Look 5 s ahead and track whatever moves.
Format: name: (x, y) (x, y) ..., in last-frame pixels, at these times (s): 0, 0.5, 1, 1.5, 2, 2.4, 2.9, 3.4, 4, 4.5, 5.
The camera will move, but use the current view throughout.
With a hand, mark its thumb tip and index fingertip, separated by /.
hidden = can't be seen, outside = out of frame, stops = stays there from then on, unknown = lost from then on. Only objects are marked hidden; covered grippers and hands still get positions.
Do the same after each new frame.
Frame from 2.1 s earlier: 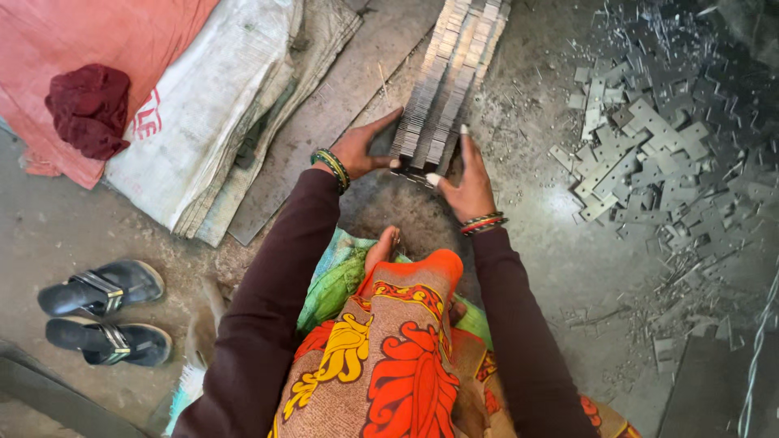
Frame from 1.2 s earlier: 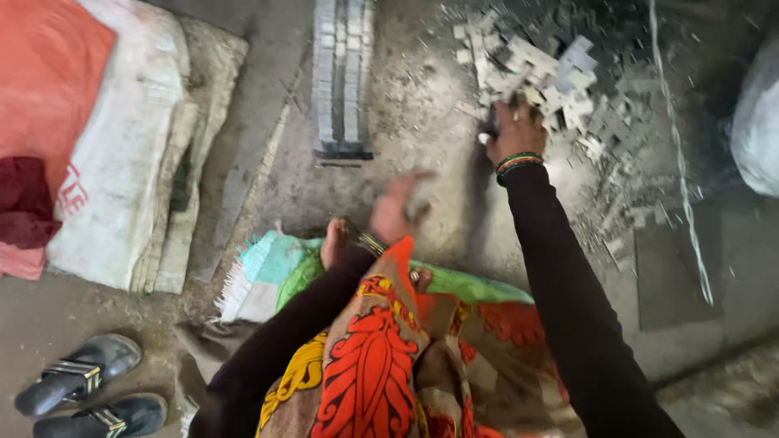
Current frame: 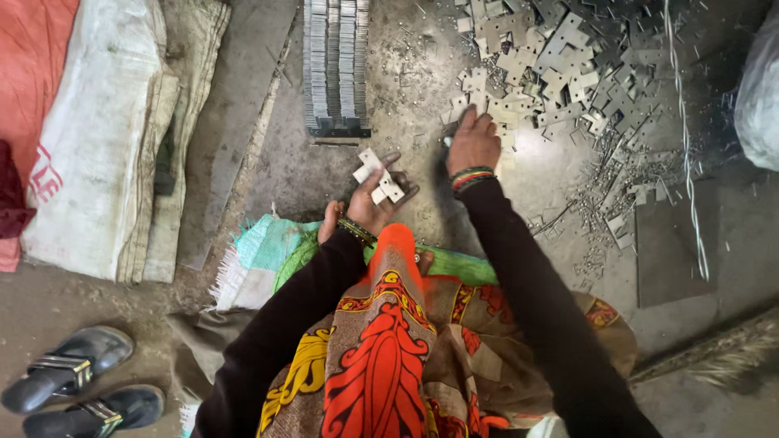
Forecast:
handful of metal hinge plates: (379, 176) (384, 187) (387, 199) (382, 196) (385, 200) (391, 196) (382, 194) (386, 198) (385, 202) (386, 198) (376, 189)
left hand: (375, 167)/(397, 160) (359, 164)/(401, 169) (373, 166)/(407, 184) (384, 176)/(399, 185) (384, 176)/(402, 188) (381, 175)/(407, 181) (389, 179)/(406, 187) (381, 173)/(406, 185) (390, 182)/(406, 194) (377, 179)/(400, 187) (361, 222)/(352, 231)
right hand: (462, 141)/(479, 109) (465, 168)/(487, 144) (448, 155)/(454, 135) (553, 147)/(561, 135) (490, 214)/(510, 187) (438, 194)/(441, 179) (517, 144)/(522, 127) (449, 192)/(456, 172) (508, 177)/(523, 157) (432, 203)/(439, 187) (503, 48)/(503, 19)

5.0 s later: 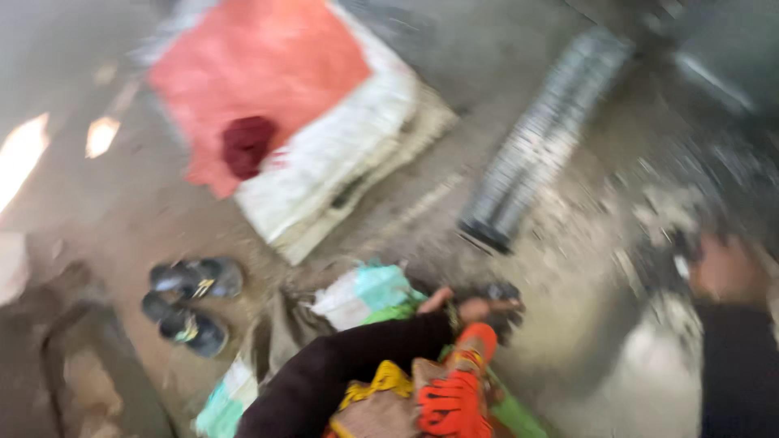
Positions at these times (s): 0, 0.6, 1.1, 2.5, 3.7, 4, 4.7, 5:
handful of metal hinge plates: (502, 304) (504, 309) (511, 309) (510, 319) (518, 318) (513, 320) (515, 316) (511, 311)
notched metal hinge plate: hidden hidden hidden hidden hidden (670, 377) (549, 325) hidden
left hand: (473, 322)/(459, 324) (500, 295)/(500, 305) (524, 300)/(532, 319) (522, 297)/(535, 321) (519, 289)/(540, 323) (516, 292)/(533, 321) (530, 302)/(535, 323) (522, 290)/(533, 309)
right hand: (695, 261)/(706, 239) (643, 332)/(652, 323) (675, 349)/(682, 324) (640, 369)/(677, 371) outside (666, 377)/(691, 381) (655, 360)/(641, 336) (659, 388)/(656, 352)

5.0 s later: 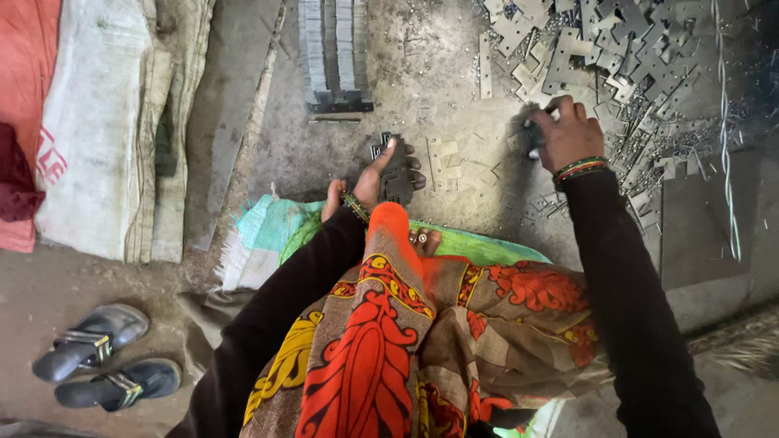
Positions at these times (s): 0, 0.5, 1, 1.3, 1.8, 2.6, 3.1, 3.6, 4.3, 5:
handful of metal hinge plates: (393, 169) (400, 169) (396, 172) (398, 175) (404, 173) (403, 167) (404, 173) (386, 168) (368, 153) (402, 169)
notched metal hinge plate: (443, 163) (443, 163) (443, 163) (467, 156) hidden hidden hidden hidden hidden hidden
left hand: (390, 142)/(412, 153) (386, 141)/(418, 155) (388, 144)/(417, 156) (391, 147)/(418, 159) (394, 146)/(420, 160) (399, 149)/(420, 157) (403, 151)/(420, 165) (375, 142)/(402, 155) (360, 146)/(383, 150) (405, 135)/(415, 150)
right hand: (547, 150)/(533, 119) (460, 176)/(469, 149) (471, 172)/(503, 155) (453, 172)/(476, 161) (545, 170)/(573, 130) (500, 120)/(508, 109) (565, 95)/(564, 51) (454, 183)/(457, 171) (510, 178)/(525, 153) (404, 185)/(417, 168)

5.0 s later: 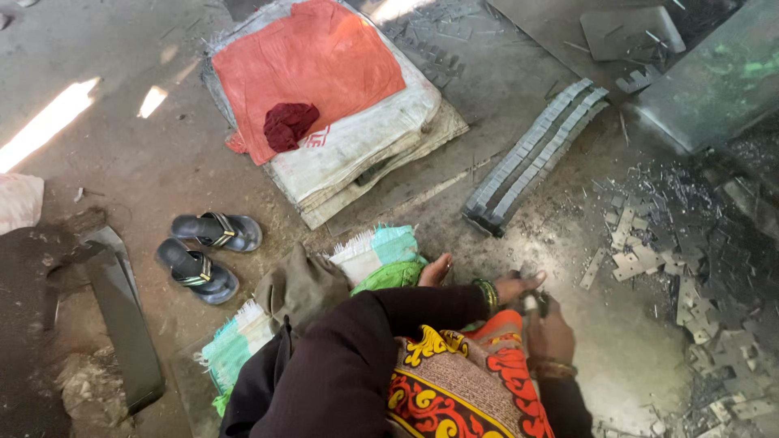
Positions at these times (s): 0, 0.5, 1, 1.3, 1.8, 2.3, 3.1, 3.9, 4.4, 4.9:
long row of stacked metal hinge plates: (533, 152) (533, 152) (533, 152) (533, 152) (533, 152) (553, 175) (551, 187) (545, 189) (539, 194) (533, 192)
handful of metal hinge plates: (528, 298) (531, 307) (547, 315) (549, 304) (528, 225) (510, 227) (509, 237) (511, 233) (502, 230) (497, 228)
left hand: (545, 280)/(537, 297) (517, 316)/(539, 281) (527, 320)/(535, 292) (531, 297)/(544, 268) (491, 189)/(498, 184) (492, 238)/(514, 213) (494, 250)/(514, 217) (490, 249)/(515, 219) (480, 223)/(484, 204) (471, 221)/(475, 220)
right hand: (532, 306)/(546, 303) (529, 322)/(547, 303) (534, 320)/(575, 300) (549, 314)/(564, 301) (527, 246)/(544, 229) (506, 249)/(518, 226) (502, 255)/(515, 232) (502, 263)/(516, 233) (492, 251)/(516, 219) (488, 257)/(504, 228)

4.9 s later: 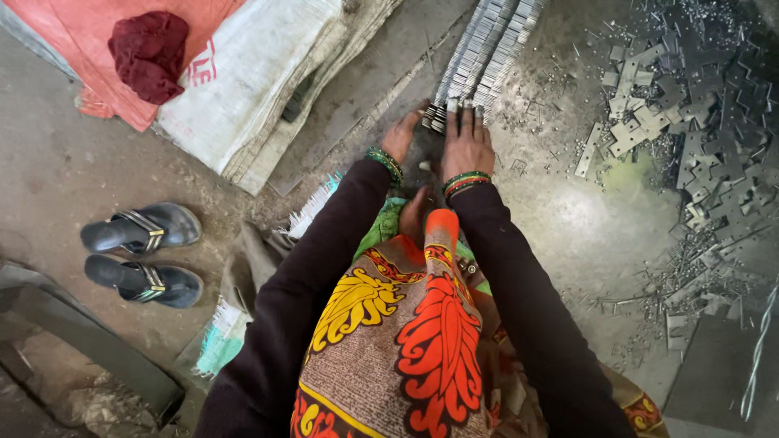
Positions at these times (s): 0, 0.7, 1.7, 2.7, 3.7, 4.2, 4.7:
long row of stacked metal hinge plates: (484, 58) (488, 62) (497, 68) (480, 73) stops
handful of metal hinge plates: (448, 119) (458, 120) (460, 139) hidden hidden hidden hidden
left hand: (417, 117)/(423, 113) (416, 119)/(424, 101) (447, 143)/(424, 86) (492, 273)/(515, 258) (505, 260)/(521, 250) (498, 265)/(513, 257) (525, 208)/(531, 212)
right hand: (442, 162)/(454, 120) (484, 136)/(504, 110) (475, 152)/(503, 139) (715, 187)/(773, 176) outside (740, 163)/(765, 152) (675, 219)/(675, 196)

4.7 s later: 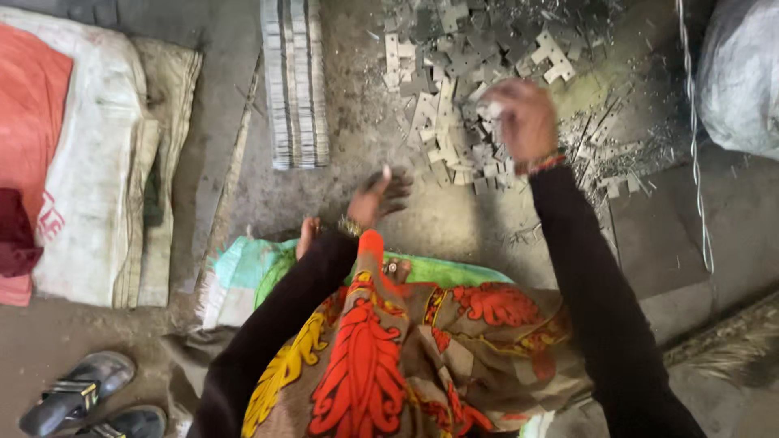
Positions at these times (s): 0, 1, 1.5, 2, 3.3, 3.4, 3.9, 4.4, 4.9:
small stack of metal hinge plates: hidden (394, 206) (412, 184) (397, 197) (382, 203) (382, 203) (391, 206) (390, 203) (383, 208)
left hand: (387, 176)/(401, 174) (390, 176)/(409, 186) (417, 182)/(416, 179) (398, 177)/(416, 182) (390, 202)/(398, 194) (389, 199)/(396, 195) (380, 190)/(405, 198) (394, 200)/(404, 203) (390, 199)/(403, 195)
right hand: (506, 113)/(491, 96) (504, 176)/(514, 173) (538, 147)/(522, 134) (489, 180)/(510, 142) (485, 189)/(517, 162) (457, 197)/(490, 168) (476, 141)/(470, 127) (609, 151)/(622, 134) (508, 168)/(516, 171)

